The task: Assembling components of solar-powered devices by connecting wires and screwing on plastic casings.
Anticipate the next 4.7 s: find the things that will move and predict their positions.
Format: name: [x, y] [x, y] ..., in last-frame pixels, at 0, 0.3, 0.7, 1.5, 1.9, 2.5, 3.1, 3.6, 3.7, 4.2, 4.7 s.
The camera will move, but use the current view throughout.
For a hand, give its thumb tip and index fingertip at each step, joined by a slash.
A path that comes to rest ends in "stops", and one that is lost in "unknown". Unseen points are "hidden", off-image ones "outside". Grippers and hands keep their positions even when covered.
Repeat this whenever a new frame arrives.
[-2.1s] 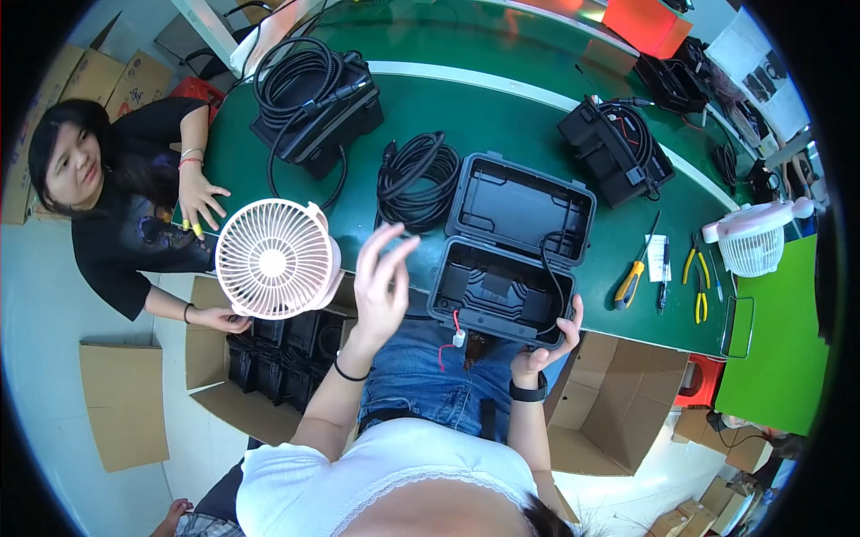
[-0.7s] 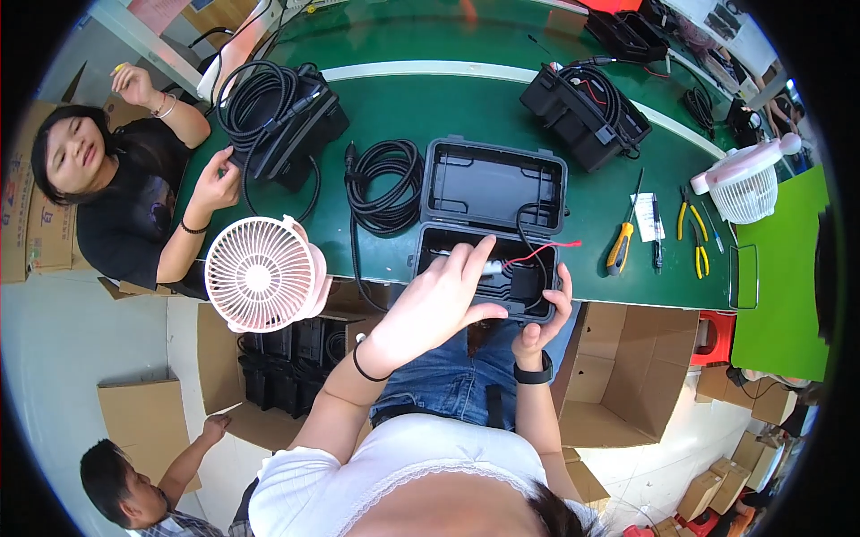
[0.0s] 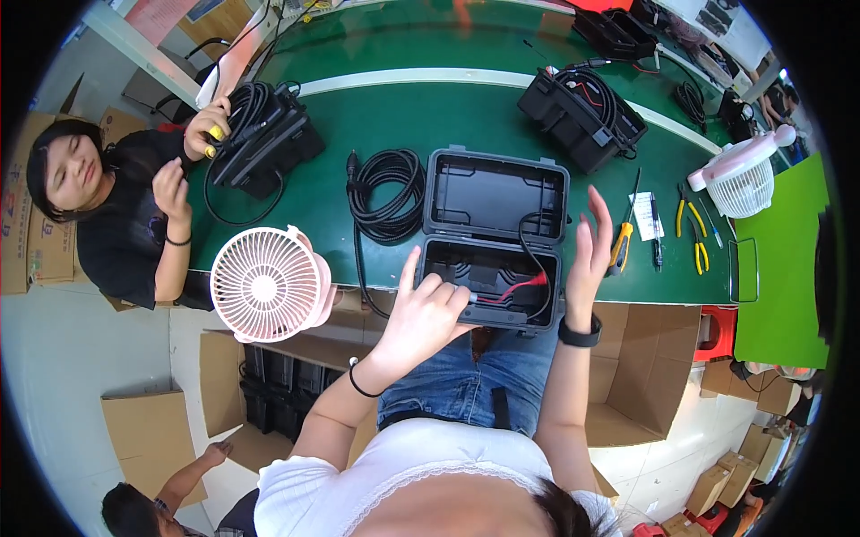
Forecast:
black solar panel case: [493, 242] [502, 236] [519, 217] [514, 219] [516, 216] [515, 214] [508, 216] [509, 215] [510, 214] [512, 212] [495, 224]
left hand: [470, 324]/[456, 299] [476, 323]/[458, 302] [503, 293]/[488, 258] [477, 272]/[430, 227] [474, 264]/[444, 227] [467, 231]/[455, 219] [445, 227]/[426, 177] [447, 228]/[426, 178] [447, 229]/[428, 178] [457, 224]/[431, 174] [455, 248]/[413, 192]
right hand: [582, 222]/[590, 195] [564, 202]/[570, 165] [573, 239]/[602, 189] [559, 255]/[580, 226] [558, 254]/[578, 227] [559, 255]/[578, 227] [537, 270]/[568, 250] [546, 272]/[563, 243] [553, 272]/[565, 242] [561, 245]/[568, 240] [555, 244]/[575, 207]

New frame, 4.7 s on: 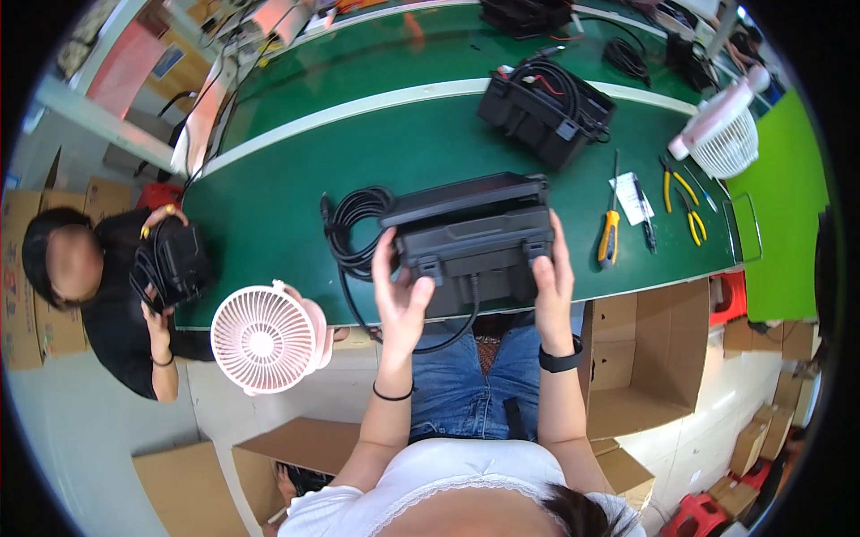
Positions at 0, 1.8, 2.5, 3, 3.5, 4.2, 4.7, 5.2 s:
black solar panel case: [470, 244] [459, 188] [456, 195] [452, 194] [454, 194] [456, 194] [462, 277] [431, 292]
yellow-handled screwdriver: [611, 217] [619, 255] [517, 279] [531, 287] [499, 291] [501, 289] [622, 238] [607, 250]
left hand: [433, 278]/[385, 227] [451, 178]/[446, 157] [424, 190]/[425, 169] [434, 191]/[428, 168] [432, 192]/[428, 167] [443, 204]/[430, 189] [450, 335]/[462, 333] [436, 341]/[334, 301]
right hand: [535, 253]/[552, 208] [607, 292]/[621, 275] [535, 317]/[537, 303] [547, 328]/[550, 304] [518, 333]/[519, 314] [525, 338]/[528, 304] [566, 264]/[576, 265] [540, 273]/[560, 276]

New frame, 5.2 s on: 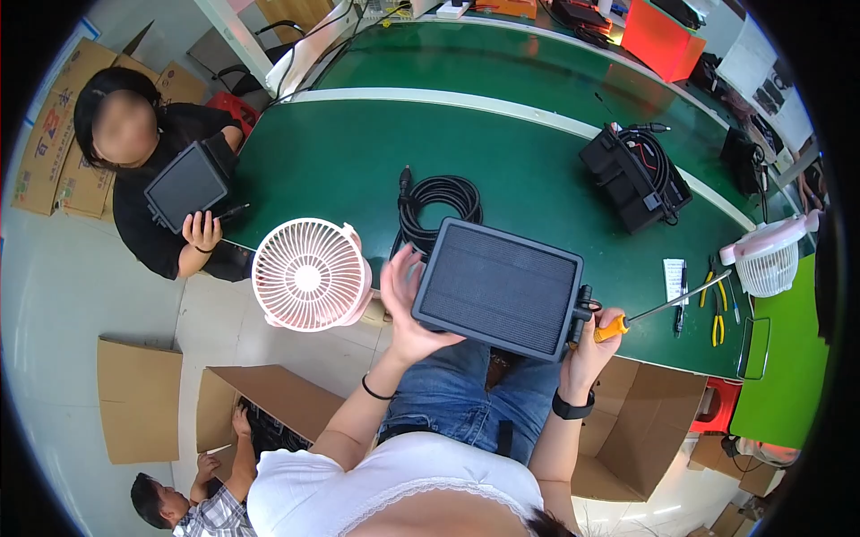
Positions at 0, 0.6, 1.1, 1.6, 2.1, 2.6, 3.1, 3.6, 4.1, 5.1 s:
black solar panel case: [501, 289] [520, 220] [406, 115] [389, 117] stops
coiled black cable: [441, 211] [441, 211] [343, 171] [335, 171] stops
yellow-handled screwdriver: [648, 313] [678, 295] [669, 298] [697, 222] [660, 222] [663, 275] [646, 289] [639, 303] stops
black solar panel case: [634, 176] [634, 176] [634, 176] [634, 176] [622, 188] [609, 221] [564, 231] [562, 236] [567, 240] [552, 243]
coiled black cable: [648, 161] [648, 161] [648, 161] [648, 161] [616, 184] [596, 234] [558, 223] [462, 179] stops
left hand: [469, 339]/[393, 264] [506, 268]/[449, 190] [419, 137]/[336, 137] [506, 283]/[514, 253] [504, 283]/[510, 256] [576, 227]/[583, 158] [518, 199]/[495, 169] [450, 245]/[446, 206] [550, 270]/[561, 235] [542, 286]/[550, 254]
right hand: [582, 312]/[598, 321] [641, 289]/[641, 301] [633, 296]/[634, 305] [646, 227]/[668, 216] [608, 226]/[624, 245] [599, 291]/[624, 301] [598, 295]/[614, 298] [597, 306]/[610, 311] [598, 310]/[614, 320] [590, 310]/[604, 320]

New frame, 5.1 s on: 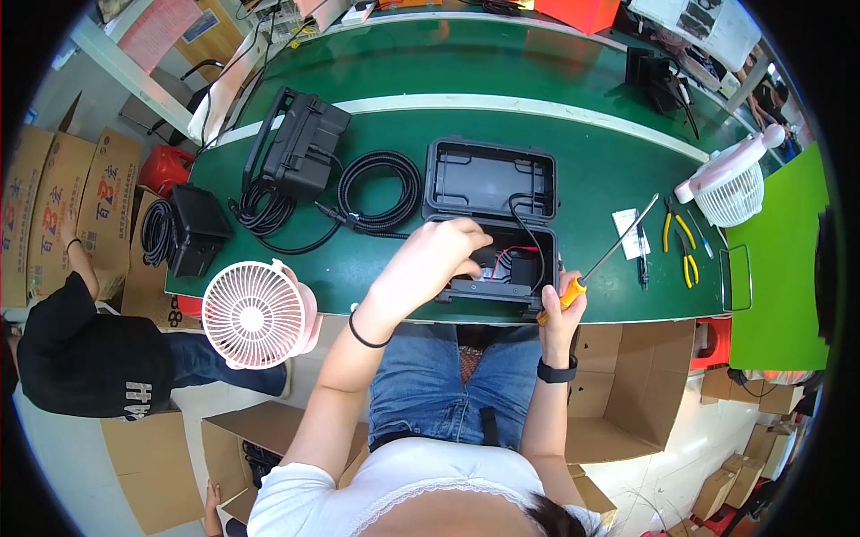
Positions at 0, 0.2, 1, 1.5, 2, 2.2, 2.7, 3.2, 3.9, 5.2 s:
yellow-handled screwdriver: [598, 264] [602, 265] [610, 291] [608, 290] [606, 288] [605, 284] [607, 279] [599, 268] [607, 279] [608, 186]
black solar panel case: [489, 226] [491, 221] [486, 234] [481, 238] [483, 237] [481, 237] [484, 233] [489, 238] [494, 233] [494, 205]
left hand: [483, 273]/[485, 239] [527, 330]/[559, 272] [411, 268]/[413, 248] [422, 186]/[404, 153] [426, 191]/[406, 148] [423, 193]/[403, 150] [422, 210]/[390, 160] [442, 288]/[409, 218] [447, 299]/[425, 268] [444, 241]/[421, 169]
right hand: [543, 284]/[561, 290] [544, 285]/[562, 292] [537, 304]/[558, 305] [537, 305]/[559, 305] [539, 305]/[559, 304] [540, 303]/[559, 303] [544, 299]/[561, 299] [542, 290]/[560, 283] [546, 286]/[571, 287] [554, 213]/[573, 224]

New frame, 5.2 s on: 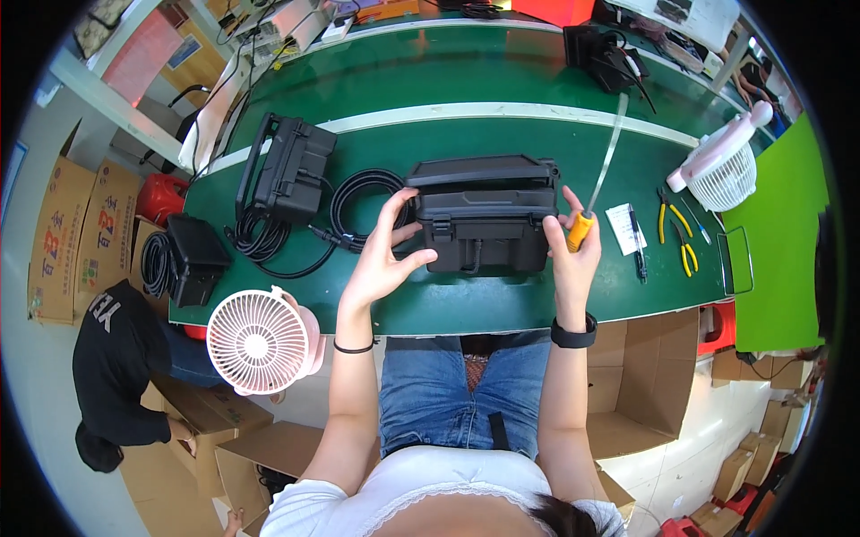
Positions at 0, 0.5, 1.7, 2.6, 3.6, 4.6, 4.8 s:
yellow-handled screwdriver: [598, 185] [579, 193] [536, 178] [543, 186] [566, 180] stops
black solar panel case: [485, 215] [482, 213] [461, 216] [474, 226] [476, 218] stops
left hand: [438, 255]/[409, 186] [442, 259]/[434, 235] [410, 216]/[387, 180] [411, 226]/[387, 187] [433, 217]/[400, 179] [442, 221]/[399, 176] [487, 246]/[495, 189]
right hand: [546, 217]/[566, 226] [538, 229]/[555, 238] [511, 221]/[530, 209] [511, 223]/[534, 219] [532, 214]/[547, 212] stops

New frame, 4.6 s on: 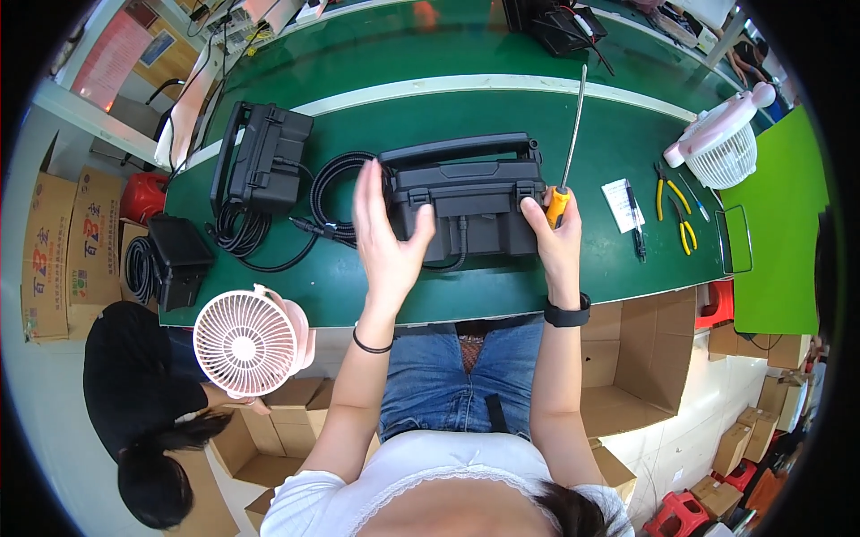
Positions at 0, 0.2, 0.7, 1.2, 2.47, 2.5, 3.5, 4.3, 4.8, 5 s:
yellow-handled screwdriver: [568, 161] [564, 157] [557, 145] [518, 262] [501, 276] [501, 276] [496, 282] [474, 286] stops
black solar panel case: [465, 199] [466, 196] [465, 185] [463, 179] stops
left hand: [428, 204]/[379, 159] [477, 228]/[483, 168] [487, 183]/[484, 133] [449, 144]/[443, 140] [446, 144]/[445, 138] [446, 144]/[445, 138] [443, 144]/[441, 139] stops
right hand: [522, 198]/[539, 190] [519, 195]/[534, 188] [540, 182]/[546, 176] [537, 304]/[542, 280] [516, 310]/[507, 284] [516, 309]/[507, 284] [513, 316]/[491, 289] [485, 319]/[471, 288] stops

